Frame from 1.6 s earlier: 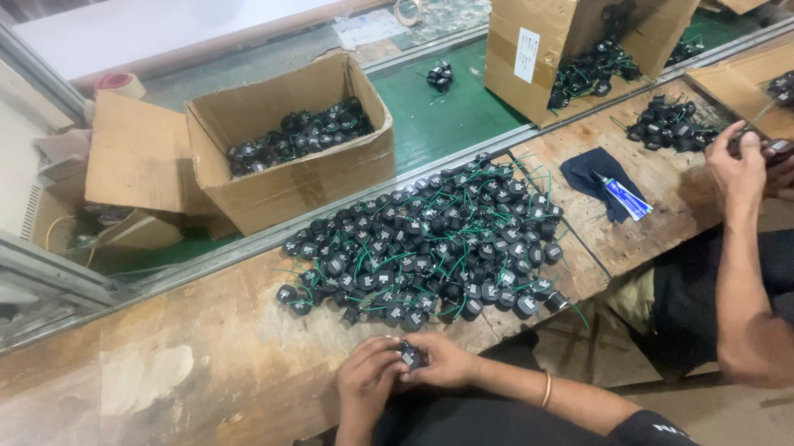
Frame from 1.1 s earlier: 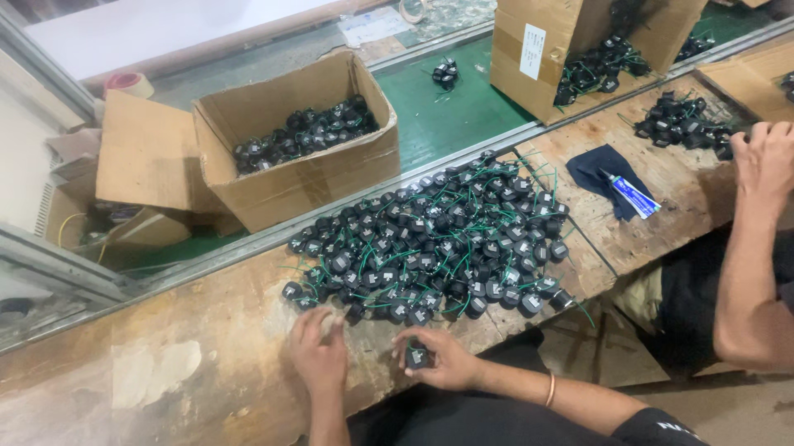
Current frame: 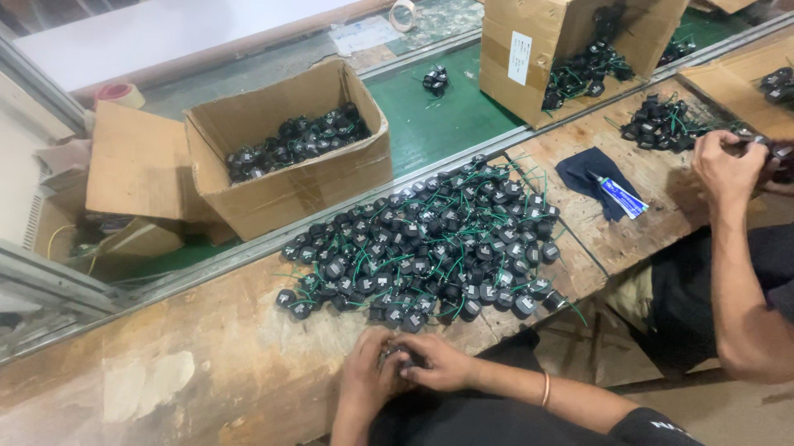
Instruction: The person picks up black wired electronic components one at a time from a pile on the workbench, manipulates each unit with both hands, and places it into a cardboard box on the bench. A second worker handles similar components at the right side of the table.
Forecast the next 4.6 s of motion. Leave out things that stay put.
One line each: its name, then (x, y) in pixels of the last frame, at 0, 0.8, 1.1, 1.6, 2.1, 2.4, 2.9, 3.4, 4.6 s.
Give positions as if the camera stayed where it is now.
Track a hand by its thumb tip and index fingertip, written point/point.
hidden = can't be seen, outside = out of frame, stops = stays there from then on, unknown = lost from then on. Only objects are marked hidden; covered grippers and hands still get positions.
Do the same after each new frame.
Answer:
black wired component: (409, 358) (418, 338) (428, 339) (431, 353) (413, 352) (425, 356) (422, 357) (420, 353) (418, 352)
black wired component: hidden (363, 311) (367, 324) (361, 337) (401, 346) hidden hidden hidden hidden
left hand: (402, 352)/(393, 335) (371, 325)/(360, 315) (371, 334)/(360, 325) (374, 326)/(360, 328) (390, 342)/(393, 334) (384, 419)/(387, 406) (434, 348)/(430, 330) (424, 365)/(419, 340) (328, 354)/(318, 339)
right hand: (406, 374)/(388, 340) (403, 355)/(403, 331) (412, 351)/(401, 330) (420, 363)/(411, 362) (406, 370)/(395, 332) (415, 363)/(405, 356) (410, 363)/(405, 355) stops

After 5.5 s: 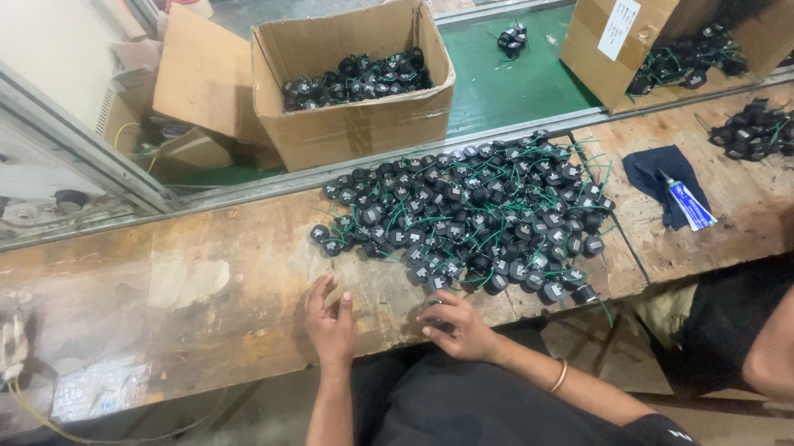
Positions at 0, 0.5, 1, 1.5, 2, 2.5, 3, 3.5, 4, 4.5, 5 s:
black wired component: (331, 247) (331, 247) (331, 247) (331, 247) (331, 247) (331, 247) (331, 247) (337, 266) (343, 286) (337, 284) (312, 288)
left hand: (347, 294)/(330, 275) (350, 295)/(333, 275) (354, 297)/(343, 281) (356, 300)/(347, 284) (355, 301)/(348, 286) (359, 301)/(353, 287) (361, 302)/(356, 290) (374, 268)/(351, 241) (353, 295)/(342, 281) (326, 299)/(321, 283) (294, 284)/(291, 290)

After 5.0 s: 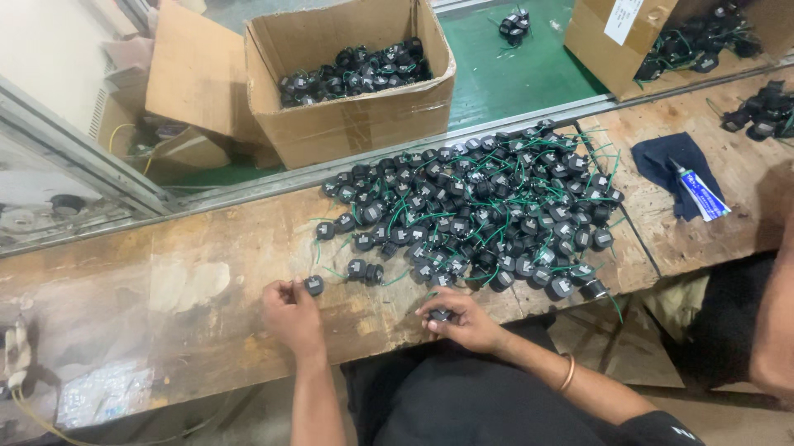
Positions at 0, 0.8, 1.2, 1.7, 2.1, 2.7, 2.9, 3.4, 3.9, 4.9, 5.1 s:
black wired component: (314, 285) (428, 316) (431, 319) (420, 320) (405, 60) hidden hidden hidden hidden hidden hidden
black wired component: (356, 268) (356, 268) (356, 268) (356, 268) (356, 268) (362, 298) (427, 309) (422, 323) (429, 325) hidden hidden
black wired component: (373, 274) (373, 274) (373, 274) (373, 274) (373, 274) (373, 274) (373, 274) (373, 274) (373, 274) (426, 314) (426, 305)
left hand: (296, 281)/(293, 287) (410, 325)/(411, 312) (412, 329)/(416, 312) (420, 316)/(398, 313) (350, 278)/(322, 267) (367, 288)/(367, 277) (415, 291)/(424, 284) (414, 295)/(417, 285) (414, 309)/(399, 311) (414, 299)/(419, 290) (412, 311)/(408, 302)
right hand: (431, 325)/(420, 316) (428, 332)/(420, 299) (426, 337)/(417, 303) (417, 335)/(410, 311) (389, 82)/(393, 51) (426, 336)/(406, 281) (419, 322)/(410, 284) (421, 340)/(422, 316) (423, 339)/(419, 320) (419, 330)/(410, 304) (420, 322)/(414, 307)

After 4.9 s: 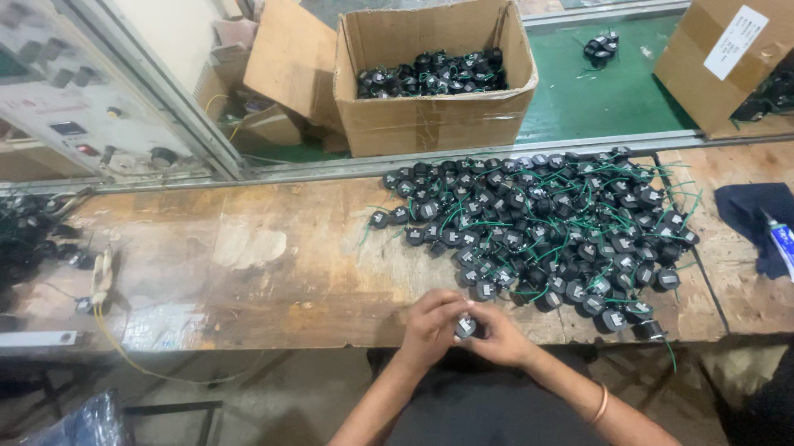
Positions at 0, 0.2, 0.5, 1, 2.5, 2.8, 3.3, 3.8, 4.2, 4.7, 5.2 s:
black wired component: (378, 219) (378, 219) (378, 219) (376, 234) (479, 339) (494, 322) (502, 315) (496, 319) (487, 331) (509, 306) (507, 300)
black wired component: (399, 216) (399, 216) (399, 216) (399, 216) (401, 211) (388, 220) (481, 306) (470, 310) (463, 323) (490, 298) (494, 286)
black wired component: (414, 235) (414, 235) (414, 235) (414, 235) (414, 235) (414, 235) (414, 235) (414, 235) (414, 235) (417, 235) (436, 291)
left hand: (457, 309)/(465, 300) (452, 320)/(450, 311) (432, 278)/(422, 278) (374, 231)/(370, 222) (393, 205)/(376, 194) (377, 207)/(378, 201) (474, 296)/(482, 288) (431, 286)/(425, 271) (462, 320)/(448, 310) (417, 247)/(404, 234) (419, 279)/(420, 275)
right hand: (455, 341)/(450, 313) (457, 333)/(454, 317) (460, 334)/(460, 317) (463, 331)/(453, 323) (455, 358)/(463, 339) (463, 341)/(458, 308) (467, 322)/(468, 302) (463, 332)/(466, 305) (464, 341)/(461, 311) (491, 317)/(477, 292) (489, 309)/(482, 284)

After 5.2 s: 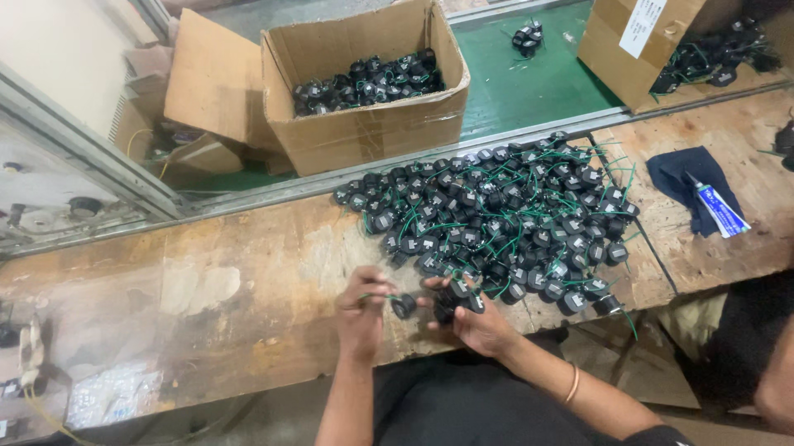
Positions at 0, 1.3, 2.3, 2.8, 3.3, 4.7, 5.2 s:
pile of black wired components: (491, 221) (491, 221) (486, 214) (459, 212) stops
black wired component: hidden hidden hidden hidden (354, 296) (427, 321) (436, 325)
left hand: (385, 295)/(385, 291) (377, 261)/(381, 251) (494, 323)/(465, 253) (419, 291)/(388, 244) (363, 299)/(347, 286) (423, 321)/(409, 316) (387, 291)/(370, 277)
right hand: (459, 312)/(449, 287) (394, 120)/(389, 104) (516, 298)/(545, 232) (437, 288)/(448, 217) (444, 334)/(440, 324) (422, 333)/(419, 310) (419, 334)/(421, 315)

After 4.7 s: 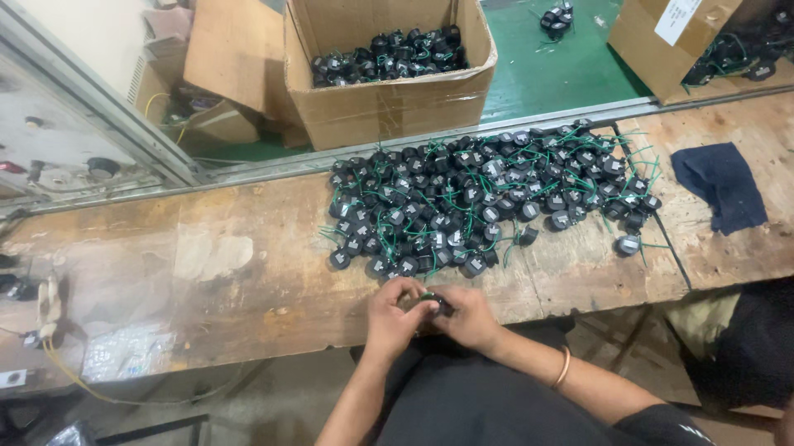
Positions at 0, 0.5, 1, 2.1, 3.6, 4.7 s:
black wired component: (378, 268) (383, 270) (382, 287) (383, 281) (433, 313) (462, 298)
left hand: (431, 302)/(418, 297) (397, 270)/(380, 256) (371, 279)/(364, 270) (419, 304)/(409, 307) (433, 301)/(415, 303) (395, 268)/(388, 259)

